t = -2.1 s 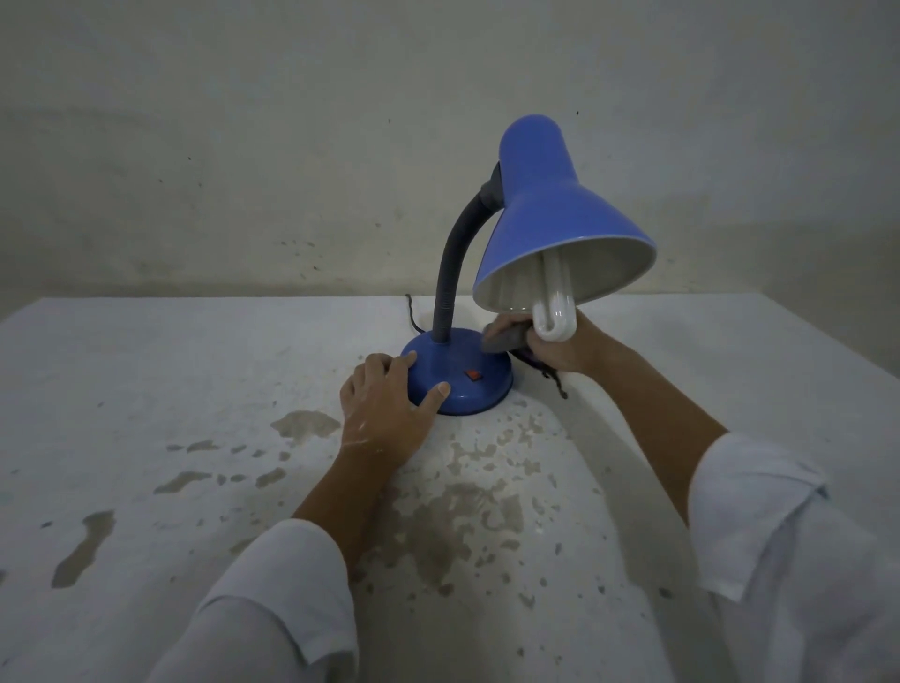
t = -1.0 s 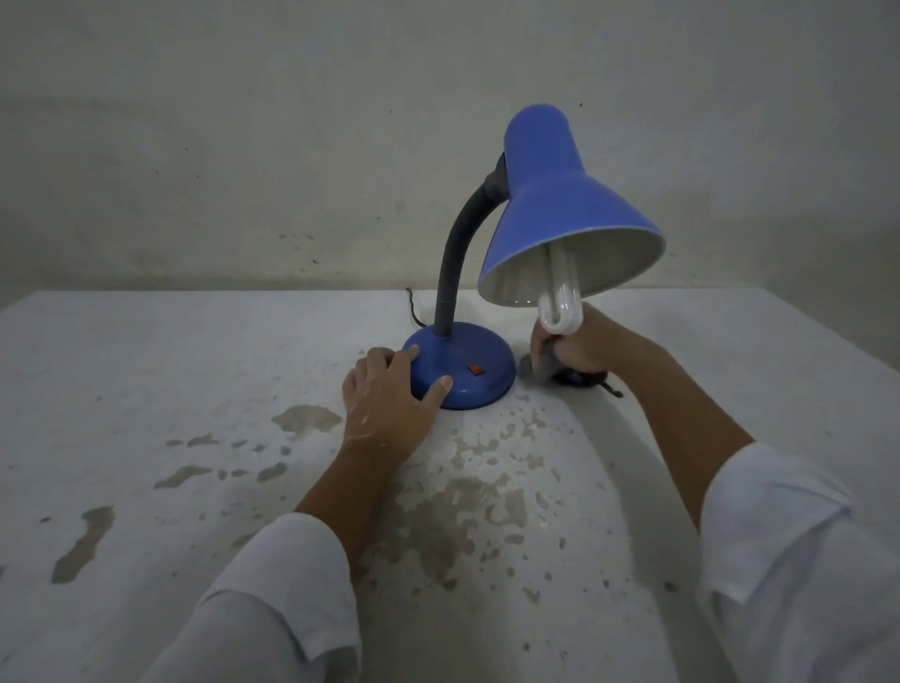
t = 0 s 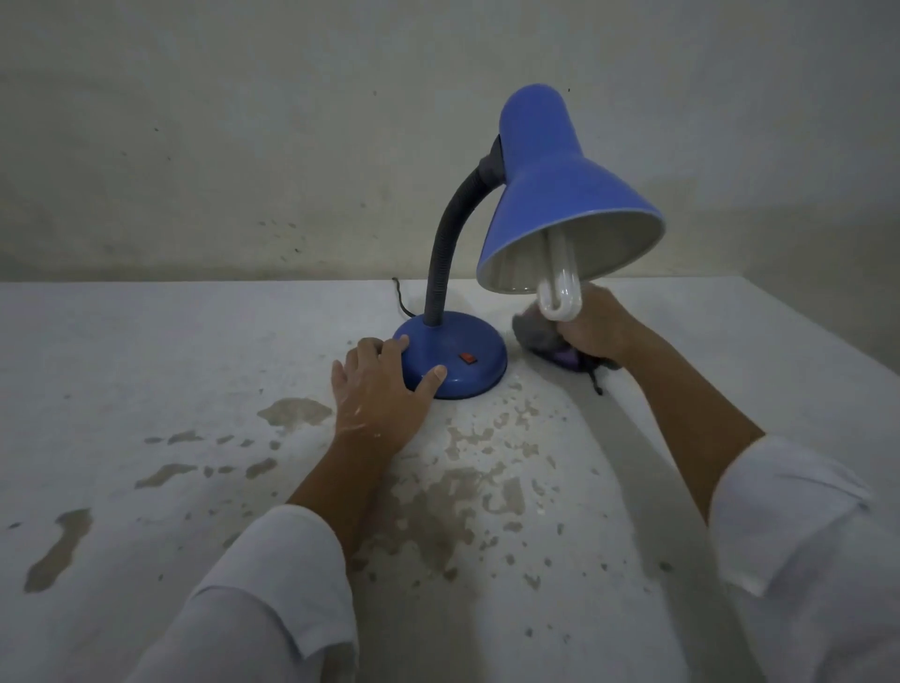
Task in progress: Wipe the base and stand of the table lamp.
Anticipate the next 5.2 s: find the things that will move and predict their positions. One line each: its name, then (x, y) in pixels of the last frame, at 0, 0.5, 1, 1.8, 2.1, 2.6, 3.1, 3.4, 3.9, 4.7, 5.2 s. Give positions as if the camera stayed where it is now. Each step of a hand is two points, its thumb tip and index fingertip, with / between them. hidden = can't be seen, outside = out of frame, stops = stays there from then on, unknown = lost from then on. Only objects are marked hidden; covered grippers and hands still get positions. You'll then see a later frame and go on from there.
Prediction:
gray cleaning cloth with black trim: (551, 342) (534, 363) (519, 359) (472, 413) (465, 426) (446, 422) (448, 336) (462, 370) (449, 364) (395, 337) (418, 341)
left hand: (436, 365)/(396, 331) (436, 365)/(398, 333) (422, 360)/(399, 335) (421, 360)/(429, 343) (435, 368)/(459, 379) (431, 365)/(438, 365) (430, 345)/(441, 304) (456, 371)/(470, 369) (452, 358)/(466, 350) (376, 344)/(397, 326) (402, 339)/(422, 327)
right hand: (553, 321)/(543, 320) (551, 351)/(526, 343) (533, 351)/(512, 334) (487, 411)/(469, 376) (477, 425)/(485, 397) (462, 424)/(457, 384) (504, 373)/(496, 344) (503, 377)/(491, 339) (500, 376)/(490, 341) (506, 378)/(492, 338) (490, 383)/(492, 337)

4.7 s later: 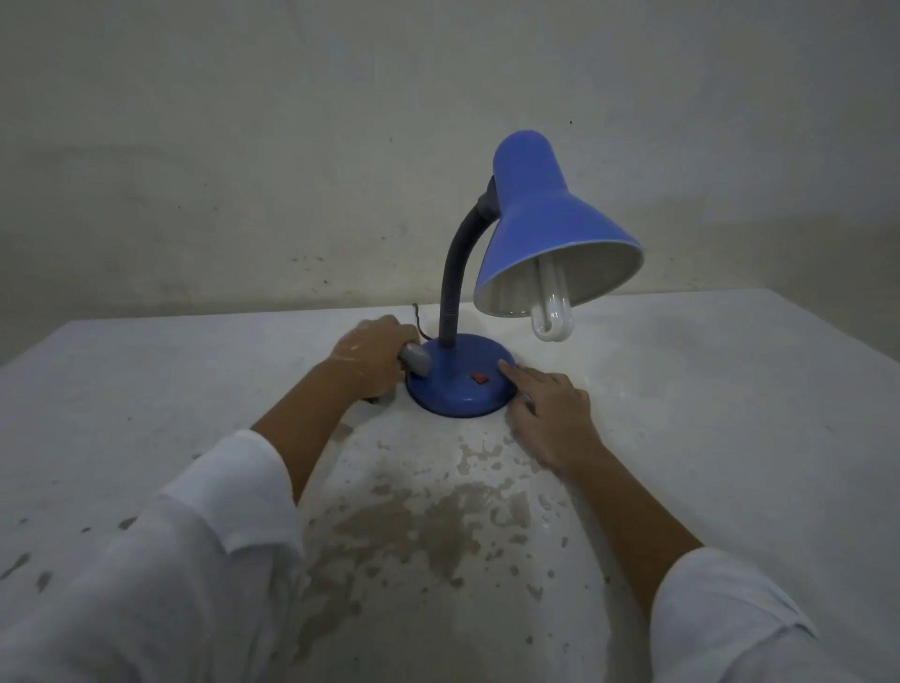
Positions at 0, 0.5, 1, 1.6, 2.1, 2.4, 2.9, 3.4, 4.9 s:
gray cleaning cloth with black trim: (412, 359) (433, 363) (478, 370) (445, 362) (515, 390) (474, 408) (484, 422) (486, 418) (393, 357)
left hand: (394, 366)/(414, 350) (417, 361)/(437, 350) (465, 372)/(468, 340) (434, 361)/(445, 348) (503, 380)/(516, 361) (458, 408)/(482, 400) (483, 412)/(506, 407) (487, 418)/(502, 395) (384, 357)/(393, 338)
right hand: (517, 396)/(503, 358) (501, 401)/(503, 357) (503, 402)/(503, 362) (521, 396)/(504, 362) (535, 370)/(527, 386) (529, 366)/(505, 365) (538, 354)/(500, 368) (537, 353)/(498, 364) (495, 386)/(502, 364)

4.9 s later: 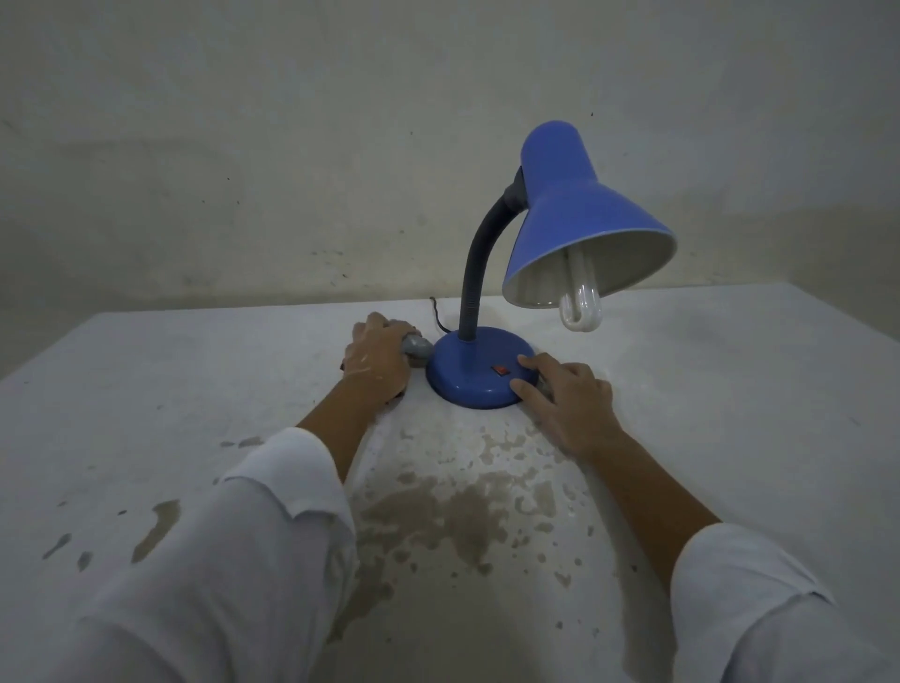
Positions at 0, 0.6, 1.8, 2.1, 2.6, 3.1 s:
gray cleaning cloth with black trim: (413, 349) (434, 388) (420, 491) (353, 510) (335, 516) (332, 496)
left hand: (405, 349)/(413, 330) (429, 393)/(425, 366) (404, 427)/(394, 432) (338, 431)/(332, 432) (289, 428)/(301, 438) (262, 445)/(242, 450)
right hand: (517, 378)/(522, 357) (517, 377)/(524, 356) (423, 448)/(453, 429) (368, 461)/(384, 469) (318, 500)/(360, 500) (347, 480)/(389, 443)

